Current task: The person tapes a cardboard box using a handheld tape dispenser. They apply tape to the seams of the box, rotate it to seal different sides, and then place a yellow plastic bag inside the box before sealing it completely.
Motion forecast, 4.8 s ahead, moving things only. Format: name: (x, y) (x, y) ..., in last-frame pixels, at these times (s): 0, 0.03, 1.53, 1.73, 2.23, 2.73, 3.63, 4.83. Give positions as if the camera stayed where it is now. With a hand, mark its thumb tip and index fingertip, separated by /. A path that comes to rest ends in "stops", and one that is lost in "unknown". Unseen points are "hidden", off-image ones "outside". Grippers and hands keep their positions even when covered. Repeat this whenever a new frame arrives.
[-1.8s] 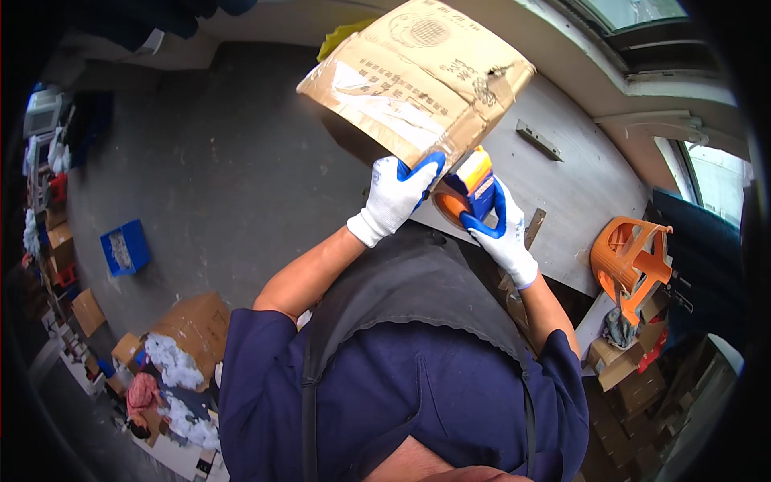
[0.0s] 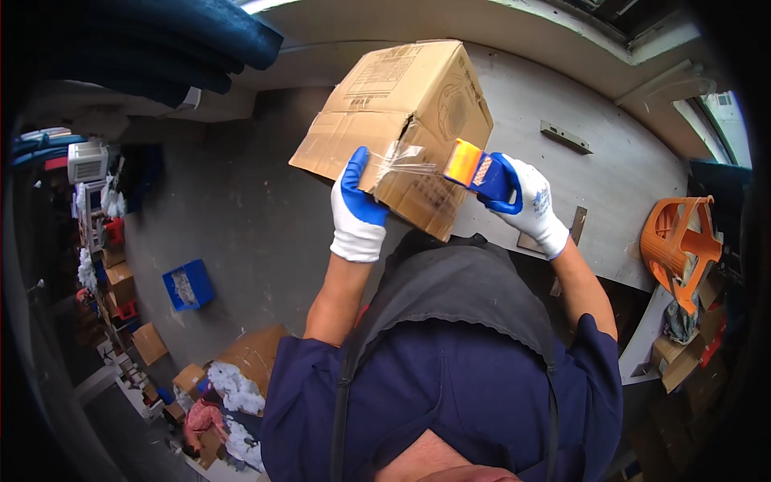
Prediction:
brown cardboard box: (398, 133) (395, 135) (457, 129) (432, 103) (432, 75) (457, 97) (463, 107) (463, 107)
blue and orange tape dispenser: (479, 172) (483, 173) (543, 192) (526, 158) (528, 126) (537, 194) (525, 247) (516, 219)
left hand: (361, 151)/(372, 134) (355, 152)/(364, 135) (365, 118)/(378, 104) (345, 64)/(362, 54) (441, 42)/(455, 39) (537, 73)/(548, 106) outside outside
right hand: (485, 197)/(495, 154) (489, 196)/(498, 155) (541, 214)/(555, 183) (523, 181)/(539, 156) (526, 147)/(538, 130) (542, 183)/(533, 183) (539, 223)/(531, 216) (516, 196)/(518, 193)

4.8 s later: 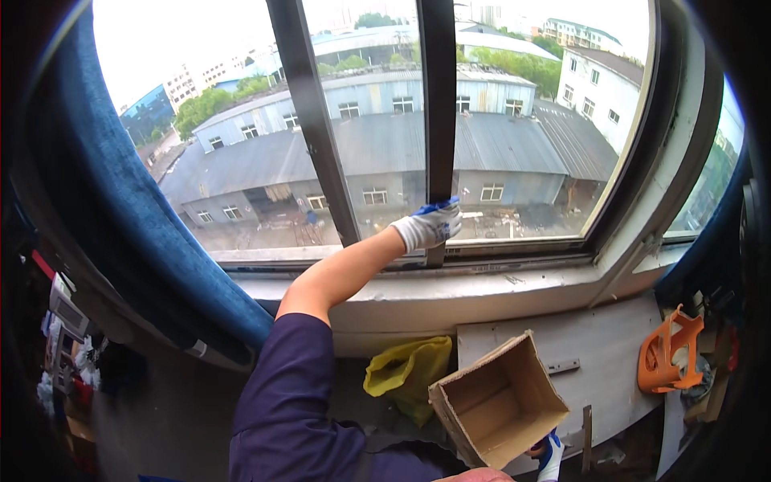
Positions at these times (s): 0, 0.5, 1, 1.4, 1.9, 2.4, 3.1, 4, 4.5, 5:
brown cardboard box: (499, 404) (499, 404) (499, 404) (499, 404) (498, 394) (491, 393) (513, 396) (518, 402) (529, 404) (560, 414)
blue and orange tape dispenser: (541, 448) (547, 451) (553, 460) (538, 445) (533, 429) (530, 435) (522, 439) (517, 435) (523, 435) (570, 447)
dark-framed sliding window pane: (301, 127) (249, 188) (265, 220) (353, 244) (438, 281) stops
left hand: (447, 226)/(454, 221) (382, 232)/(385, 230) (360, 237)/(367, 230) (420, 278)/(427, 269) (535, 402)/(547, 392) (513, 417)/(539, 398) (546, 397)/(562, 406) (538, 424)/(543, 421) (570, 407)/(562, 414) (597, 392)/(588, 405)
right hand: (537, 433)/(537, 430) (549, 433)/(545, 432) (560, 437)/(552, 437) (544, 436)/(538, 437) (536, 430)/(530, 437) (531, 439)/(524, 444) (524, 443)/(520, 444) (512, 442)/(516, 439) (519, 439)/(521, 439) (562, 451)/(569, 452)

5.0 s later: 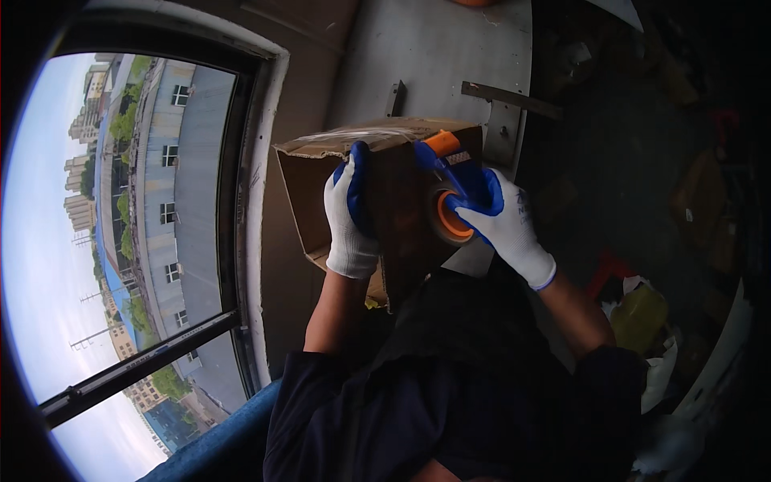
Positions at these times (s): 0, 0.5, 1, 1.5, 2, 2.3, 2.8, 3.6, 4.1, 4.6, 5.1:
brown cardboard box: (379, 199) (369, 237) (371, 220) (384, 184) (373, 189) (368, 195) (344, 191) (341, 211) (363, 195) (353, 206) (365, 209)
blue and orange tape dispenser: (455, 183) (387, 182) (382, 201) (435, 240) (428, 242) (431, 243) (428, 224) (336, 171) (337, 186) (324, 199) (317, 190)
left hand: (355, 147)/(385, 151) (303, 175)/(326, 169) (294, 187)/(316, 177) (287, 186)/(304, 179) (293, 231)/(319, 199) (334, 249)/(361, 222) (303, 231)/(314, 200) (324, 235)/(317, 206) (345, 252)/(351, 211) (324, 259)/(315, 254) (322, 198)/(298, 167)
right hand: (449, 204)/(469, 181) (385, 203)/(409, 172) (384, 234)/(402, 202) (436, 271)/(450, 235) (424, 268)/(439, 234) (431, 270)/(445, 234) (432, 252)/(442, 218) (335, 193)/(357, 154) (342, 205)/(352, 170) (330, 220)/(337, 186) (319, 212)/(331, 169)

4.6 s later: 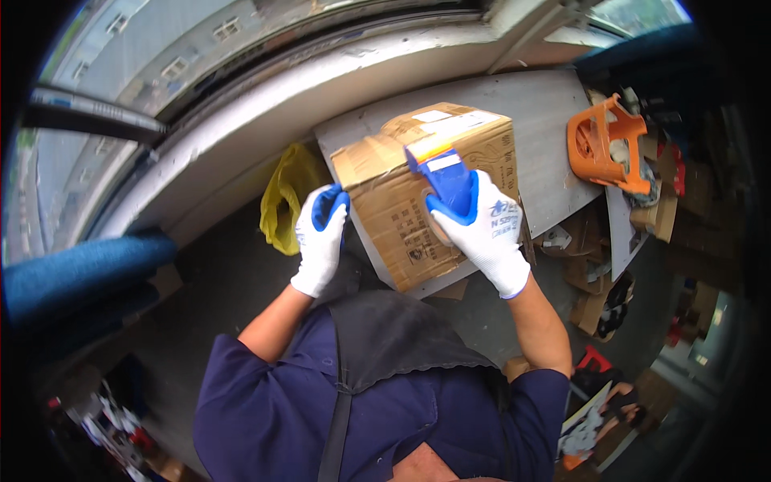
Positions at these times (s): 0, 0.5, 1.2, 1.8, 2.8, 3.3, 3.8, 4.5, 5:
brown cardboard box: (424, 195) (429, 207) (435, 223) (439, 217) (449, 222) (439, 216) (444, 209) (460, 217) (445, 201)
blue and orange tape dispenser: (445, 183) (440, 165) (445, 188) (468, 286) (451, 312) (440, 329) (421, 277) (418, 276) (436, 284)
left hand: (352, 201)/(341, 184) (420, 165)/(428, 118) (418, 183)/(423, 165) (410, 177)/(420, 153) (481, 173)/(484, 145) (477, 163)/(483, 138) (480, 163)/(495, 137) (390, 220)/(401, 187) (399, 266)/(406, 255)
right hand: (434, 203)/(463, 188) (428, 184)/(462, 166) (427, 202)/(460, 183) (454, 307)/(490, 272) (434, 330)/(475, 309) (422, 344)/(463, 328) (406, 280)/(439, 277) (405, 281)/(436, 274) (419, 291)/(451, 280)

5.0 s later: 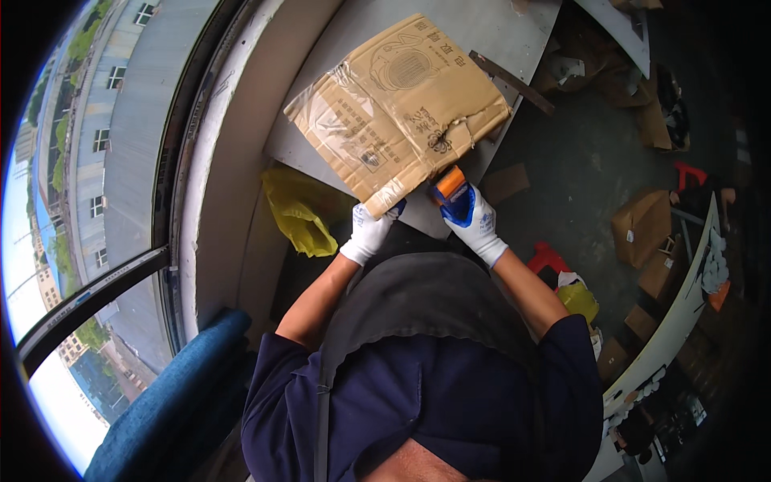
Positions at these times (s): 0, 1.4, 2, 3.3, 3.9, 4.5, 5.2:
brown cardboard box: (398, 114) (429, 168) (426, 145) (405, 104) (419, 158) (419, 182) (436, 163)
blue and orange tape dispenser: (453, 194) (405, 160) (449, 248) (437, 197) (448, 141) (425, 171) (470, 232)
left hand: (398, 204)/(397, 189) (458, 97)/(454, 71) (435, 63)/(431, 45) (285, 160)/(268, 143) (372, 152)/(384, 147) (318, 143)/(304, 124) (443, 90)/(422, 69)
right hand: (442, 211)/(464, 180) (398, 191)/(426, 148) (436, 281)/(473, 232) (435, 216)/(455, 185) (441, 173)/(475, 116) (412, 193)/(437, 152) (463, 268)/(497, 220)

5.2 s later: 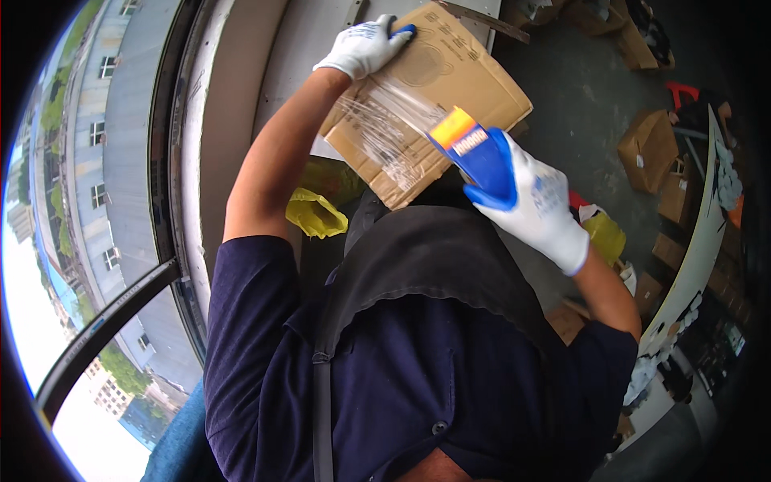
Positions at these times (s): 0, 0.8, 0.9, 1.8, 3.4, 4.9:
brown cardboard box: (424, 106) (384, 101) (374, 100) (364, 37) (372, 113) (368, 104)
blue and orange tape dispenser: (473, 152) (530, 188) (511, 184) (430, 102) (437, 169) (462, 151)
left hand: (411, 32)/(387, 21) (356, 14)/(350, 11) (346, 14)/(342, 10) outside (326, 46)/(323, 28) (388, 184)/(378, 176)
right hand: (476, 193)/(498, 133) (533, 217)/(559, 177) (514, 205)/(535, 170) (438, 121)/(456, 91) (437, 187)/(456, 159) (454, 169)/(472, 137)

